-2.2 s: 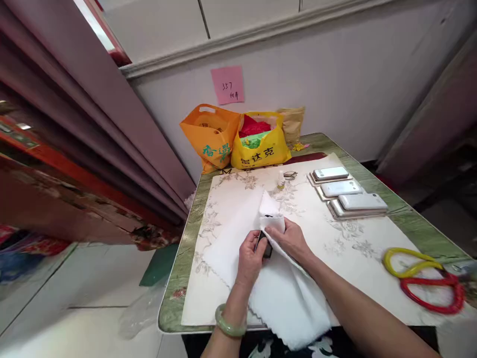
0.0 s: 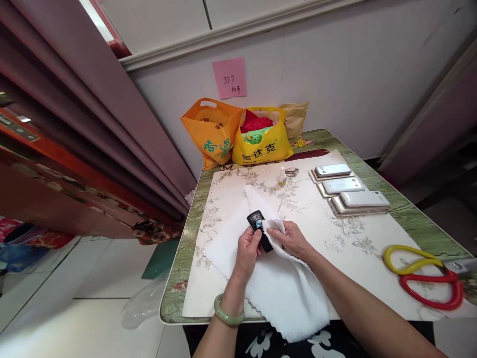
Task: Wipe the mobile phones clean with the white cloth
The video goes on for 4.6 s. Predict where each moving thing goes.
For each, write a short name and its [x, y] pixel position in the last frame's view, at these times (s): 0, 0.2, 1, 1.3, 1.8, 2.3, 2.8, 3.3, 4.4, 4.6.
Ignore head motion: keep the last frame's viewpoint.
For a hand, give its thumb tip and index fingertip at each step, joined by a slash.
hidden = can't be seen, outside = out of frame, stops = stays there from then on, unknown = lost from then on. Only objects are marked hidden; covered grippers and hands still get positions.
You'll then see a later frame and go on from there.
black keypad mobile phone: [260, 231] [271, 241] [254, 231] [264, 237] [263, 231] [261, 228] [262, 228] [266, 232] [264, 227] [270, 237]
left hand: [262, 230]/[264, 230] [272, 239]/[275, 238] [264, 234]/[264, 239] [260, 233]/[270, 246] [265, 235]/[268, 238] [264, 235]/[267, 233] [264, 233]/[266, 234] [269, 237]/[270, 238] [261, 227]/[265, 237] [270, 233]/[271, 242]
right hand: [269, 230]/[273, 236] [272, 223]/[277, 232] [271, 226]/[274, 235] [278, 217]/[278, 225] [271, 223]/[274, 229] [271, 222]/[276, 230] [271, 223]/[275, 231] [272, 221]/[275, 230] [267, 230]/[271, 234] [272, 223]/[274, 227]

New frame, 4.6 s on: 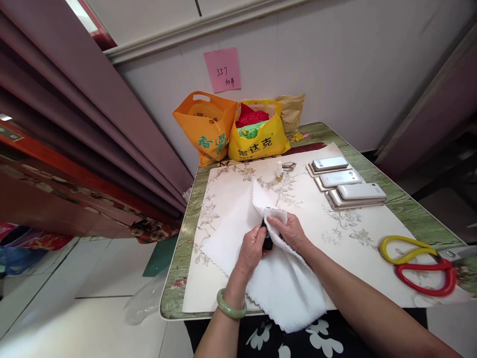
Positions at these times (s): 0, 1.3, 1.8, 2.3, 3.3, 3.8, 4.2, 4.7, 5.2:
black keypad mobile phone: [267, 233] [269, 231] [266, 222] [271, 234] [269, 221] [269, 223] [268, 223] [285, 209] [275, 198]
white cloth: [272, 268] [274, 269] [272, 268] [274, 269] [274, 266] [274, 265] [275, 267] [278, 256] [280, 244]
left hand: [267, 229]/[269, 238] [266, 228]/[265, 241] [261, 224]/[264, 231] [270, 230]/[271, 237] [269, 231]/[266, 235] [268, 233]/[265, 238] [273, 229]/[270, 231] [284, 212]/[283, 219] [276, 198]/[275, 205]
right hand: [269, 218]/[271, 223] [276, 207]/[276, 217] [266, 222]/[271, 225] [269, 221]/[274, 218] [283, 202]/[283, 215] [284, 202]/[284, 216] [275, 209]/[279, 214] [294, 194]/[295, 201] [284, 187]/[286, 185]

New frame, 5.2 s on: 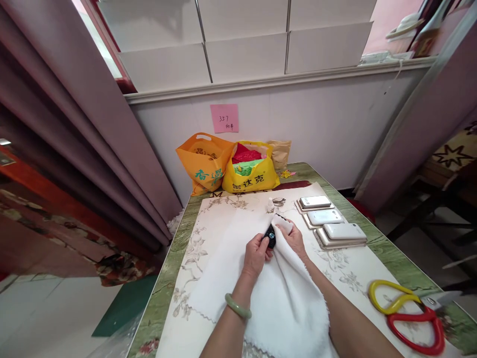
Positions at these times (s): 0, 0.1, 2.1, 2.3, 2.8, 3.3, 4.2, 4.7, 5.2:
black keypad mobile phone: [270, 236] [271, 236] [268, 241] [267, 247] [264, 241] [271, 246] stops
white cloth: [274, 290] [275, 289] [283, 286] [284, 294] [282, 298] [287, 299] [284, 298] stops
left hand: [270, 237]/[269, 244] [271, 238]/[270, 245] [270, 243]/[269, 251] [270, 246]/[269, 250] [266, 248]/[267, 250] [272, 249]/[271, 256] [272, 251]/[272, 257] unknown
right hand: [278, 225]/[280, 222] [277, 226]/[279, 226] [291, 218]/[281, 221] [275, 232]/[279, 243] [269, 243]/[272, 234] [287, 227]/[282, 225] [277, 235]/[275, 236] [274, 236]/[273, 238] [274, 232]/[275, 240]

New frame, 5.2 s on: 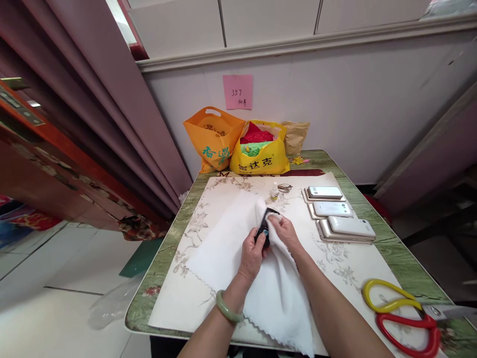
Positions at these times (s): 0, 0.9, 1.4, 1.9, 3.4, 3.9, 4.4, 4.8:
black keypad mobile phone: [265, 229] [267, 241] [250, 228] [256, 228] [254, 229] [260, 239] stops
left hand: [267, 235]/[266, 240] [270, 236]/[265, 242] [251, 226]/[250, 230] [258, 229]/[255, 232] [256, 231]/[253, 229] [261, 231]/[263, 231] stops
right hand: [270, 216]/[271, 224] [268, 218]/[273, 231] [260, 230]/[266, 236] unknown

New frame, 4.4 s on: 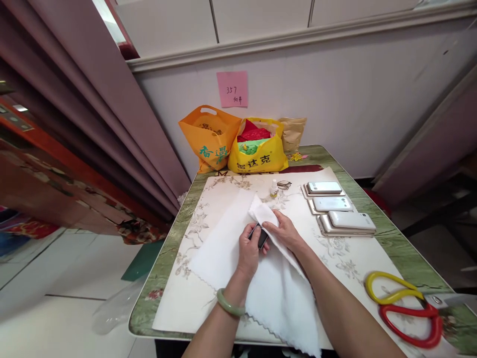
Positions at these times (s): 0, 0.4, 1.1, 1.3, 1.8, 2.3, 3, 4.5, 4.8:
left hand: [262, 228]/[264, 230] [265, 229]/[265, 231] [269, 232]/[268, 234] [259, 228]/[263, 231] [263, 230]/[261, 226] [271, 235]/[269, 235] [270, 234]/[267, 234] [272, 237]/[270, 238] [265, 232]/[265, 234]
right hand: [267, 219]/[266, 219] [267, 219]/[267, 219] [274, 213]/[275, 224] [286, 208]/[277, 222] [273, 215]/[266, 220] [273, 215]/[272, 217] [284, 207]/[275, 212] [267, 217]/[267, 220] [271, 218]/[265, 217]

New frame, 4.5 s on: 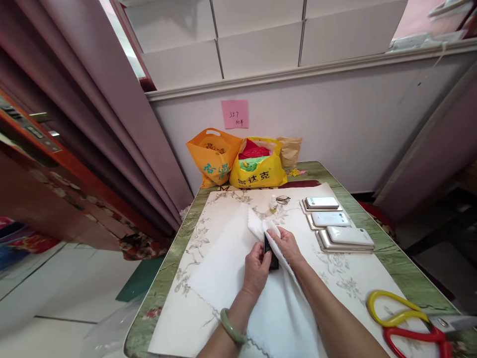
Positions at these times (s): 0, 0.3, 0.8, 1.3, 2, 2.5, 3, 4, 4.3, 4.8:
black keypad mobile phone: [271, 252] [266, 247] [268, 252] [265, 252] [256, 242] [259, 241] [256, 240] [249, 241] stops
white cloth: [267, 296] [270, 291] [270, 288] [268, 284] [261, 285] [258, 283] [254, 282] [247, 283] stops
left hand: [272, 252]/[270, 252] [265, 247]/[265, 249] [269, 248]/[270, 248] [268, 244]/[266, 250] [261, 236]/[258, 238] [256, 237]/[256, 240] [253, 237]/[253, 238] [250, 249]/[247, 234] stops
right hand: [267, 232]/[268, 235] [270, 232]/[265, 232] [268, 228]/[268, 233] [273, 233]/[270, 229] [268, 237]/[269, 232] [283, 219]/[279, 232] [294, 223]/[306, 217] [267, 245]/[260, 236] [259, 253]/[255, 237] [254, 255]/[254, 237]

